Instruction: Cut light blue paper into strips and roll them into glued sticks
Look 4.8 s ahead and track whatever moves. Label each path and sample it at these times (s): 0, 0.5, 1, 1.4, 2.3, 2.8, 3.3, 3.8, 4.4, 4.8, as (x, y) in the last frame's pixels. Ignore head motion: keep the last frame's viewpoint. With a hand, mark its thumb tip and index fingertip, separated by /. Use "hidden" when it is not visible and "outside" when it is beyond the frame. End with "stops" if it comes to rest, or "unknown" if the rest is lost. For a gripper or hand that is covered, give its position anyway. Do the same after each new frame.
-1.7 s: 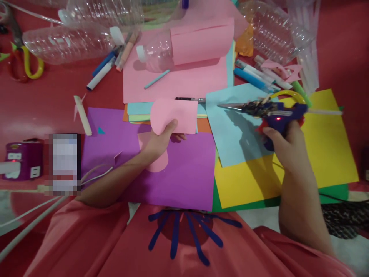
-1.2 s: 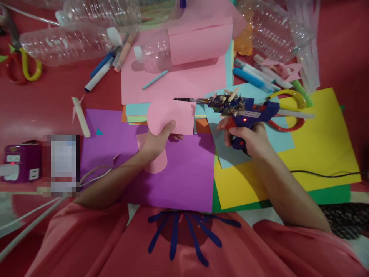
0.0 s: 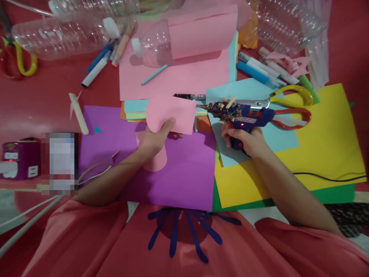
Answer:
blue hot glue gun: (243, 116) (241, 118) (238, 121) (236, 123) (234, 126) (233, 128) (249, 121) (281, 112) (272, 118) (272, 118)
rounded pink paper cutout: (171, 115) (169, 113) (168, 112) (166, 110) (164, 108) (163, 108) (158, 105) stops
left hand: (176, 115)/(177, 132) (175, 112)/(177, 127) (173, 113)/(177, 127) (172, 111)/(176, 125) (171, 108)/(174, 119) (169, 109)/(172, 122) (165, 108)/(168, 118) (167, 109)/(171, 121) stops
right hand: (223, 131)/(226, 135) (221, 134)/(226, 138) (220, 136)/(226, 140) (220, 138)/(227, 140) (221, 141)/(227, 143) (217, 142)/(227, 145) (232, 136)/(237, 139) (271, 107)/(268, 127) (251, 118)/(250, 126) (196, 129)/(199, 136)

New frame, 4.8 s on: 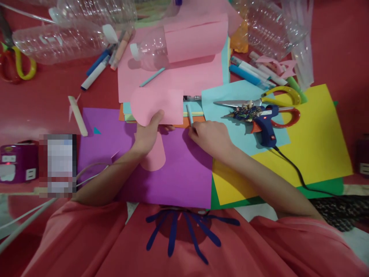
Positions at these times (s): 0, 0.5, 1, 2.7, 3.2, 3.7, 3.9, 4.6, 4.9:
rounded pink paper cutout: (157, 106) (161, 108) (170, 116) hidden hidden (177, 120) (179, 138) (192, 142) (190, 144)
light blue rolled paper stick: (190, 117) (196, 131) (200, 118) (194, 124) (195, 123) (204, 119) (199, 127) (191, 123) (188, 127)
left hand: (164, 110)/(166, 122) (167, 112)/(169, 126) (173, 117)/(173, 129) unknown
right hand: (193, 129)/(196, 136) (191, 132)/(200, 142) (195, 122)/(201, 126) (189, 127)/(198, 130) (189, 127)/(197, 127) (200, 123)/(204, 126) (192, 132)/(199, 133) (198, 125)/(200, 127) (192, 130)/(195, 132)

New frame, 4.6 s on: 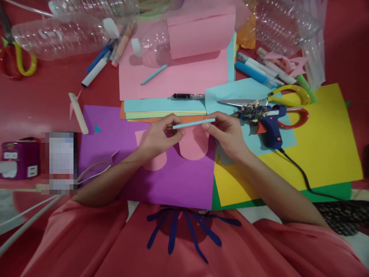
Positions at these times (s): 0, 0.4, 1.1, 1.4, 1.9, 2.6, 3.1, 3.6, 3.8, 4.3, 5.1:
rounded pink paper cutout: (194, 142) (192, 144) (189, 149) (187, 151) (187, 148) (189, 146) (189, 143) (188, 148) (187, 150) (186, 139) (160, 110)
light blue rolled paper stick: (194, 123) (192, 127) (188, 131) (187, 132) (188, 129) (191, 127) (192, 122) (189, 129) (189, 132) (189, 120) (161, 88)
left hand: (185, 132)/(178, 132) (187, 134)/(183, 131) (187, 135)/(186, 134) (186, 135)/(188, 135) (187, 131)/(186, 131) (189, 129)/(180, 129) (186, 124)/(174, 124) (186, 133)/(188, 131) (187, 134)/(189, 134) (181, 119)/(169, 118) (149, 92)/(135, 76)
right hand: (201, 125)/(202, 127) (195, 129)/(198, 131) (191, 134)/(193, 135) (190, 135)/(190, 133) (192, 133)/(191, 130) (195, 130)/(197, 128) (202, 126)/(207, 124) (195, 133)/(196, 131) (193, 135)/(193, 133) (204, 122)/(211, 123) (174, 165)/(170, 160)

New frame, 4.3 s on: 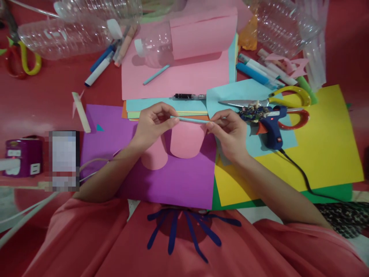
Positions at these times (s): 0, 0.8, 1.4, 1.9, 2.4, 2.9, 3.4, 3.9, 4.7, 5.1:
blue hot glue gun: (270, 118) (270, 118) (270, 118) (270, 118) (270, 118) (270, 118) (270, 118) (270, 118) (253, 108) (238, 125)
rounded pink paper cutout: (187, 138) (152, 95) stops
rounded pink paper cutout: (154, 153) (154, 153) (162, 149) (161, 149) (193, 113) (186, 120) (179, 117) (171, 110) (169, 110) (167, 108)
light blue rolled paper stick: (191, 120) (163, 88) stops
left hand: (183, 118)/(171, 118) (150, 91)/(137, 76) (161, 98)/(157, 90) (168, 105)/(165, 97) (171, 111)/(172, 98) (175, 117)/(174, 116) (188, 124)/(178, 137) (178, 117)/(177, 131) (177, 118)/(175, 130) (176, 114)/(170, 129)
right hand: (205, 122)/(212, 123) (175, 164)/(170, 160) (170, 169)/(164, 165) (166, 148)/(174, 134) (198, 124)/(205, 130) (196, 127)/(201, 127) (186, 137)/(187, 139) (291, 119)/(286, 128) (240, 127)/(233, 125) (222, 137)/(224, 141)

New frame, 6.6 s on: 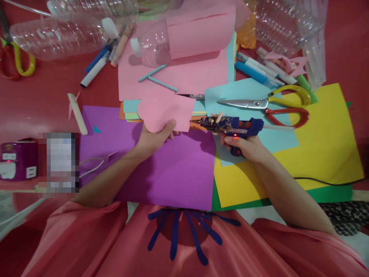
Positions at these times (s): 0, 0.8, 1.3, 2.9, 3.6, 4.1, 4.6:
blue hot glue gun: (235, 128) (244, 122) (248, 120) (238, 127) (256, 121) (252, 122) (252, 122)
rounded pink paper cutout: (168, 112) (171, 116) (172, 117) (159, 106) (162, 105) (164, 112) (161, 108)
light blue rolled paper stick: (152, 73) (152, 73) (152, 73) (152, 73) (152, 73) (151, 73) (152, 39)
left hand: (175, 121)/(172, 135) (178, 125)/(176, 135) (182, 126)/(176, 136) (168, 115)/(169, 130) (169, 115)/(170, 128) (172, 121)/(169, 133) (169, 118)/(169, 129)
right hand: (218, 137)/(226, 144) (225, 133)/(229, 140) (228, 131)/(232, 138) (222, 140)/(228, 145) (268, 108)/(272, 132) (170, 78)/(164, 78) (164, 74)/(172, 65)

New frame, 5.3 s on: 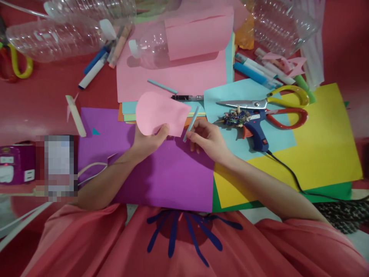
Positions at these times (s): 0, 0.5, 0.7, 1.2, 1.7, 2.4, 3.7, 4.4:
rounded pink paper cutout: (163, 114) (165, 117) (164, 117) (162, 118) (163, 121) (180, 148) (186, 151) (184, 151)
light blue rolled paper stick: (191, 124) (190, 123) (190, 123) (189, 123) (195, 123) (180, 128) (186, 133) (186, 133)
right hand: (179, 133)/(192, 136) (178, 133)/(191, 137) (177, 133)/(190, 138) (178, 135)/(189, 132) (182, 138)/(196, 138) (188, 141)/(191, 131) (187, 136)/(188, 135) (188, 136)/(189, 137)

